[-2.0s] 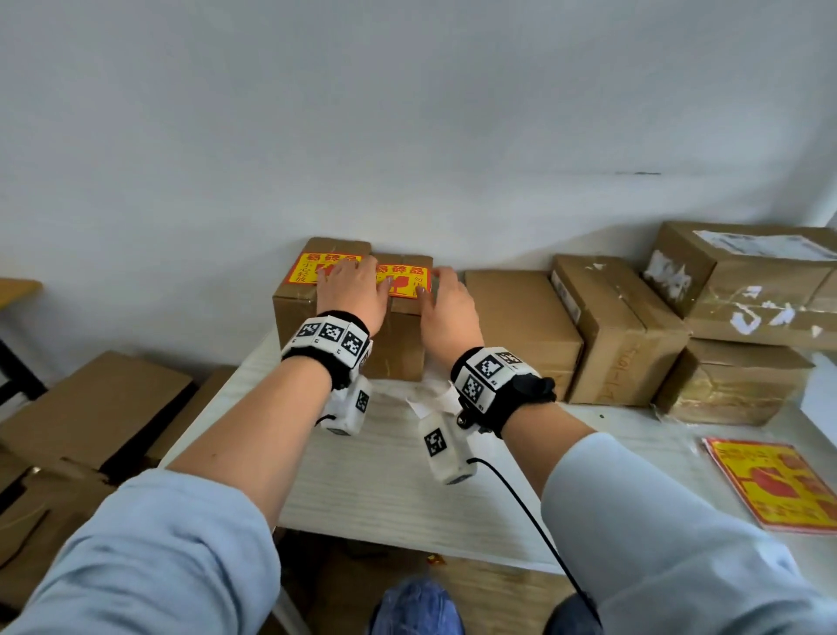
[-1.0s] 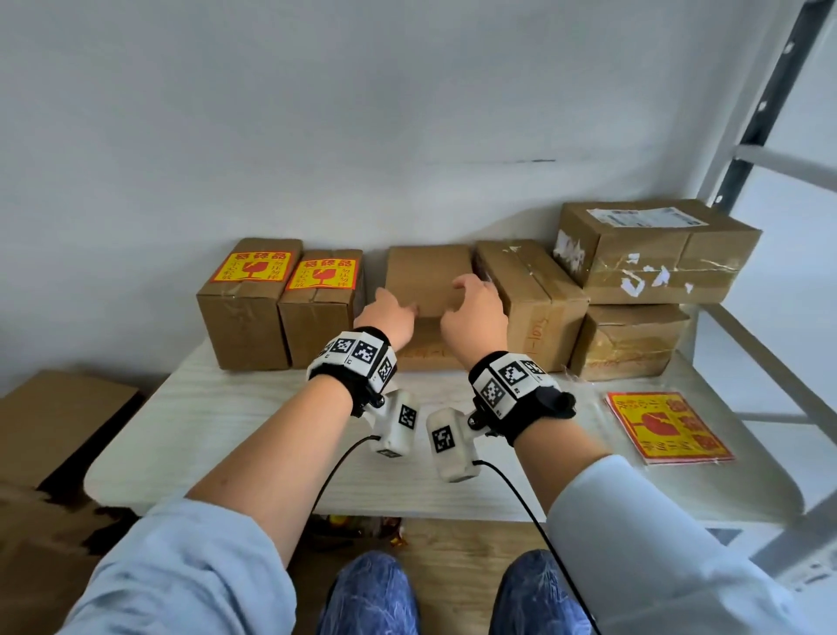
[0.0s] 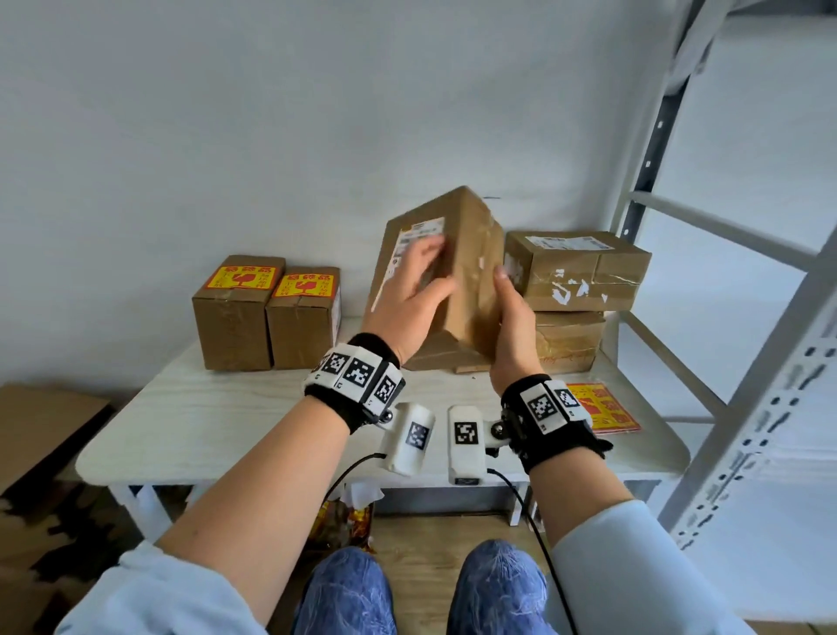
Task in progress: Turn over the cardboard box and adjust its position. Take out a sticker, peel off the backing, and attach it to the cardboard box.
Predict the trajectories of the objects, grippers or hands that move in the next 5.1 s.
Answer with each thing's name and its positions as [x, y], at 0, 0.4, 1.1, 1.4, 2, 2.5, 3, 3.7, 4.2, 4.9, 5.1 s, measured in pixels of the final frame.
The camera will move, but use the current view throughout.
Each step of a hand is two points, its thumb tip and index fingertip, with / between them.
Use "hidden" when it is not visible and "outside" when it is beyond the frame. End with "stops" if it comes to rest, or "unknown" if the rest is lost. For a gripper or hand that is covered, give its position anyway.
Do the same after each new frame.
narrow taped cardboard box: [438, 278] [478, 294] [464, 347] [440, 377] [467, 359] stops
clear bag of fragile stickers: [599, 407] [599, 407] [599, 407] [599, 407] [599, 407] [599, 407] [586, 412] [612, 349] [636, 360] [587, 409] [591, 413]
yellow and red fragile sticker: hidden hidden hidden hidden hidden hidden hidden hidden [588, 341] [563, 311] [555, 303]
left hand: [463, 279]/[450, 246] [499, 318]/[516, 273] [455, 308]/[419, 271] [439, 343]/[399, 312] [528, 291]/[500, 259] [574, 390]/[542, 387] [548, 391]/[535, 394] [571, 336]/[562, 326] [556, 323]/[559, 318] [532, 288]/[532, 275] [524, 281]/[528, 277]
right hand: [495, 263]/[472, 277] [528, 283]/[511, 292] [482, 313]/[477, 308] [455, 337]/[465, 320] [572, 319]/[569, 306] [637, 382]/[644, 372] [616, 395]/[620, 393] [648, 326]/[633, 335] [664, 333]/[645, 339] [606, 414]/[615, 374] [584, 364]/[602, 347]

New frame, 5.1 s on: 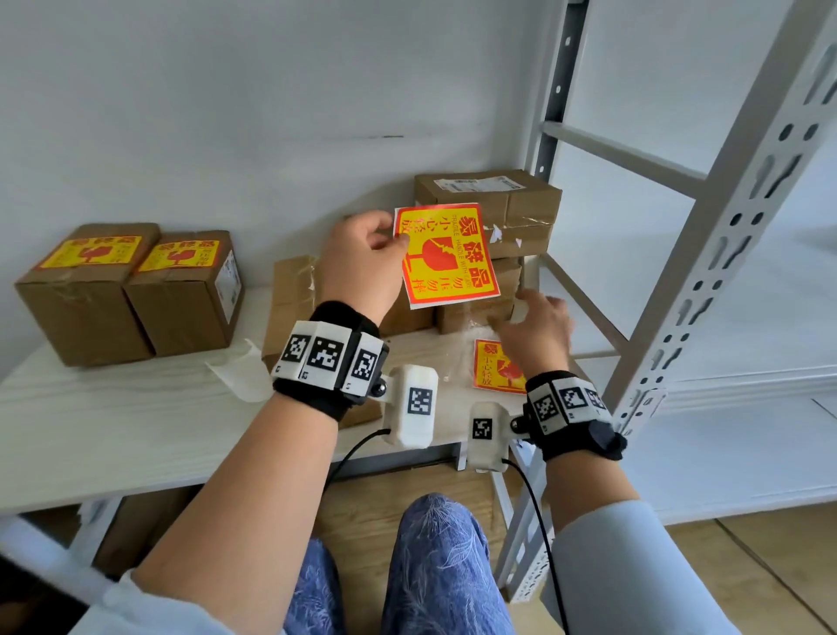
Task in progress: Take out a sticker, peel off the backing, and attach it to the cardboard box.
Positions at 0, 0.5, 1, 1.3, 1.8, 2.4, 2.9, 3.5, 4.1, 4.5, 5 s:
yellow and red fragile sticker: [446, 254] [388, 220] [355, 266] [352, 265] [359, 267] [355, 269] [161, 227] [126, 279] [128, 282] [157, 247] [276, 216]
white sticker backing paper: hidden hidden [340, 289] [338, 289] [345, 291] [340, 293] [140, 226] [140, 289] [180, 337] [165, 352] [165, 352]
left hand: [410, 232]/[413, 227] [359, 215]/[322, 172] [355, 233]/[362, 211] [349, 231]/[359, 209] [355, 229]/[368, 207] [357, 216]/[362, 204] [105, 179]/[120, 192] [80, 237]/[94, 247] [76, 248]/[88, 259] [147, 220]/[163, 238] [239, 213]/[243, 205]
right hand: [495, 316]/[514, 295] [446, 234]/[439, 250] [380, 226]/[366, 234] [375, 223]/[362, 232] [380, 224]/[369, 234] [370, 231]/[360, 232] [328, 242]/[316, 243] [189, 272]/[210, 245] [222, 283]/[231, 274] [159, 297]/[176, 249] [302, 228]/[277, 210]

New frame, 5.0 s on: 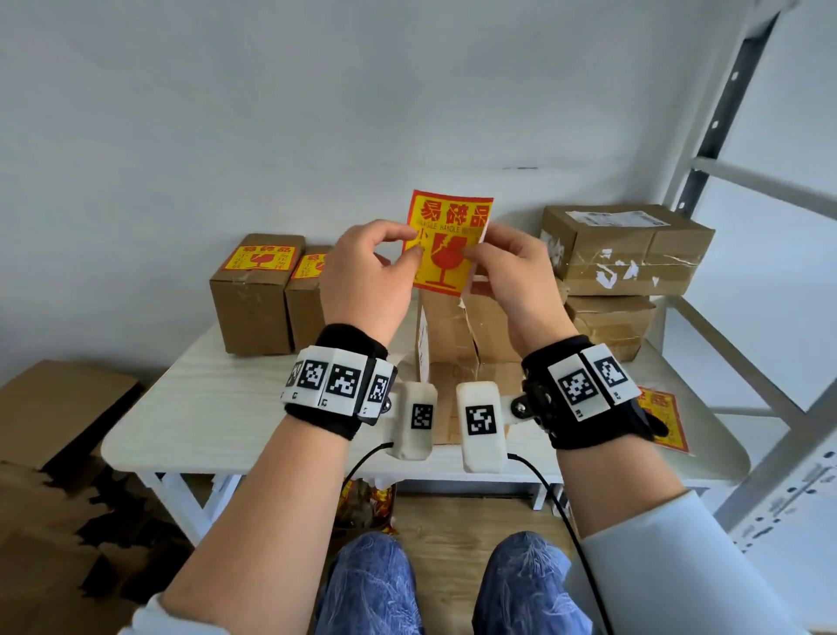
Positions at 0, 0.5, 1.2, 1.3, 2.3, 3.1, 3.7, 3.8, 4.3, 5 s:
narrow taped cardboard box: [464, 351] [464, 351] [464, 351] [464, 351] [464, 351] [464, 351] [464, 351] [464, 351] [459, 357] [404, 256]
yellow and red fragile sticker: [447, 242] [468, 279] [466, 307] [462, 305] [453, 307] [455, 310] [453, 313] [452, 313] [457, 312] [401, 223]
left hand: [419, 238]/[421, 231] [434, 285]/[438, 271] [433, 300]/[439, 294] [432, 297]/[436, 291] [420, 299]/[423, 293] [426, 302]/[426, 303] [439, 312]/[430, 292] [438, 311]/[425, 297] [418, 307]/[421, 346] [415, 287]/[388, 236]
right hand: [466, 255]/[449, 237] [500, 285]/[501, 260] [510, 300]/[496, 288] [508, 298]/[494, 286] [496, 299]/[484, 294] [494, 299]/[486, 302] [476, 304]/[471, 288] [472, 306]/[474, 287] [493, 298]/[496, 339] [417, 254]/[419, 251]

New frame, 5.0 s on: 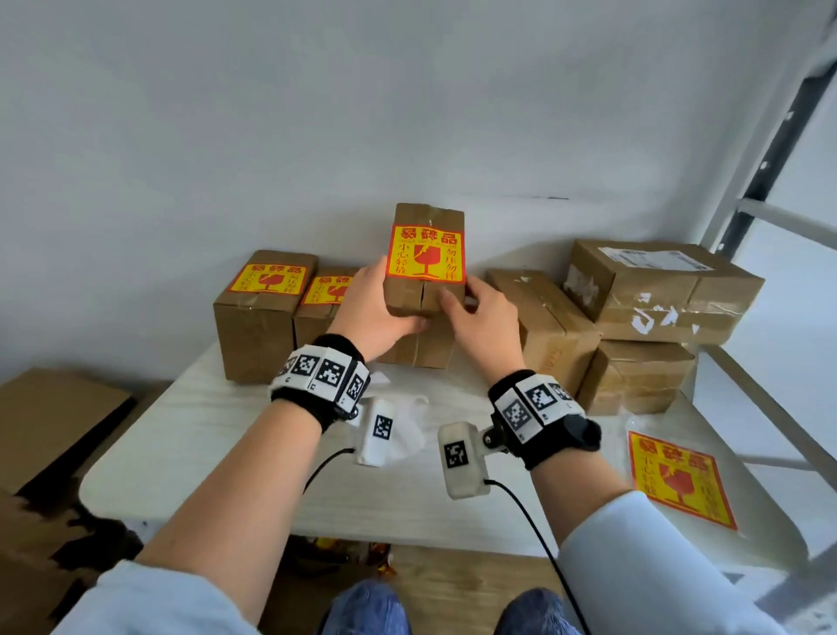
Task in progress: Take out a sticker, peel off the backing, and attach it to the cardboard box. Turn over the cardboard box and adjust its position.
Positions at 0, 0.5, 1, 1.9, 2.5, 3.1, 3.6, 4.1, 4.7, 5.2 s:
narrow taped cardboard box: [424, 285] [405, 331] [399, 326] stops
taped cardboard box with orange print: [549, 325] [549, 325] [549, 325] [555, 333] [535, 329] [567, 352] [566, 399] [538, 384] stops
yellow and red fragile sticker: [426, 254] [405, 290] [396, 286] stops
left hand: [438, 325]/[411, 268] [409, 337]/[382, 294] [396, 332]/[381, 298] [533, 331]/[516, 346] [563, 359]/[574, 309] [602, 374]/[590, 315] [556, 390]/[552, 358] [677, 391]/[656, 361] [651, 458]/[622, 452] [642, 432]/[677, 428]
right hand: [442, 289]/[444, 285] [421, 305]/[422, 301] [410, 298]/[419, 297] [579, 325]/[585, 317] [582, 308]/[586, 343] [598, 347]/[629, 352] [561, 383]/[599, 361] [675, 414]/[674, 397] [682, 487]/[704, 447] [718, 459]/[736, 446]

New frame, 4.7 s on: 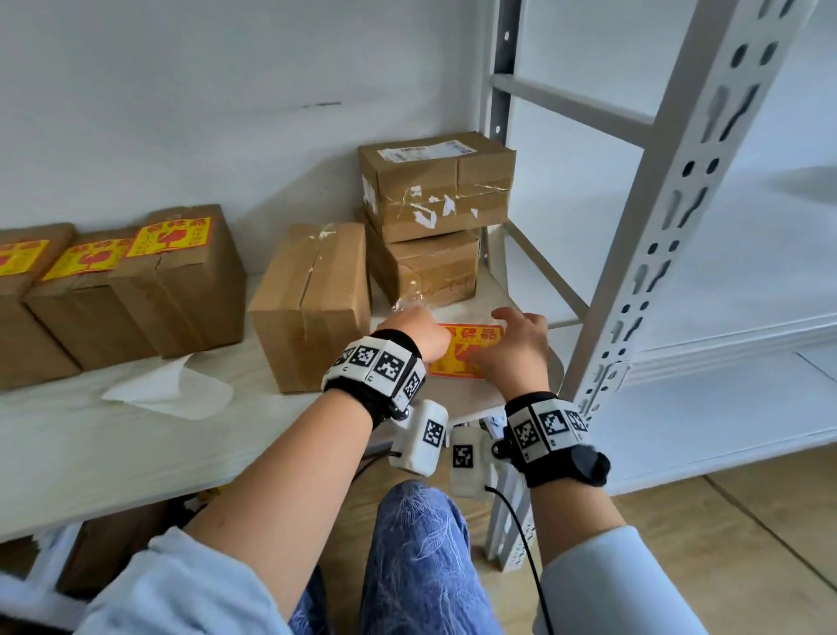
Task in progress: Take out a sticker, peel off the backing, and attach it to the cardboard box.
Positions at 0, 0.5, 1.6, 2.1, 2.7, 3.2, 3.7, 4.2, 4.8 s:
clear bag of fragile stickers: [464, 348] [460, 351] [471, 286] [497, 290] [447, 349] stops
yellow and red fragile sticker: hidden hidden hidden [444, 280] [388, 244] [361, 264] [360, 236] [355, 250] [250, 239]
left hand: [444, 339]/[428, 342] [417, 318]/[449, 306] [422, 287]/[424, 286] [416, 285]/[412, 275] [339, 233]/[337, 226] [324, 246]/[293, 218] [353, 252]/[363, 231] [346, 249]/[352, 232] [226, 219]/[222, 201]
right hand: [473, 356]/[491, 317] [492, 323]/[512, 309] [519, 273]/[506, 275] [522, 278]/[510, 291] [472, 292]/[489, 271] [436, 239]/[421, 254] [381, 249]/[362, 248] [375, 252]/[354, 247] [326, 252]/[301, 257]

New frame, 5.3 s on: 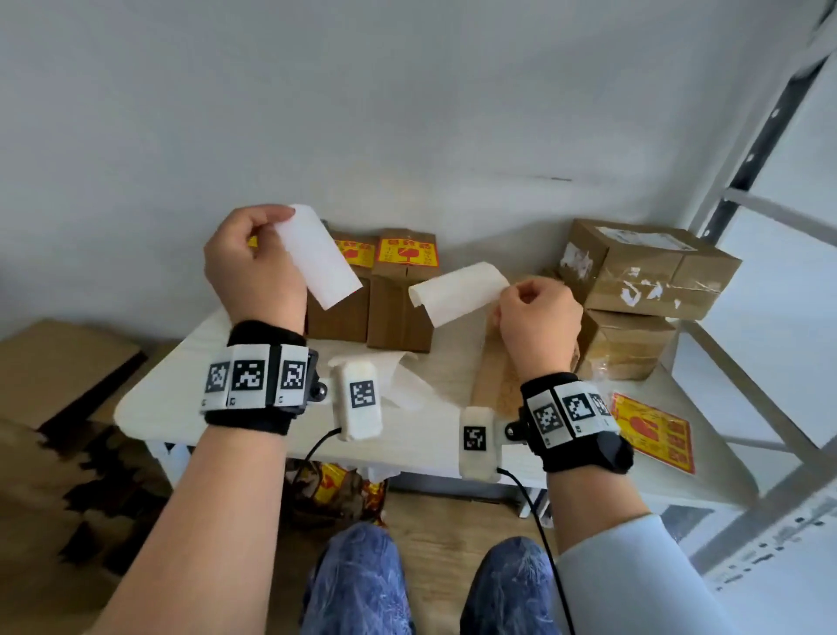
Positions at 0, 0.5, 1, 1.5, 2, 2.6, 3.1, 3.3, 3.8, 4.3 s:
taped cardboard box with orange print: [497, 369] [497, 369] [497, 369] [497, 369] [497, 369] [497, 369] [497, 369] [497, 369] [497, 369] [515, 359]
yellow and red fragile sticker: [318, 255] [321, 289] [388, 318] [476, 288] [552, 271] [540, 297] [536, 303] stops
white sticker backing paper: [458, 292] [370, 286] [396, 345] stops
left hand: [265, 239]/[292, 218] [278, 251]/[307, 228] [360, 271]/[385, 262] [463, 257]/[477, 228] [516, 275]/[508, 243] [505, 290]/[501, 270] [512, 286]/[507, 280] [513, 287]/[508, 284] [517, 288]/[507, 285] [516, 297]/[510, 282]
right hand: [509, 289]/[497, 302] [404, 291]/[390, 295] [416, 287]/[411, 286] [504, 285]/[501, 261] [582, 282]/[600, 271] [570, 301]/[574, 287] [573, 307]/[564, 297] [572, 305]/[563, 299] [567, 303]/[561, 293] [549, 297]/[565, 290]

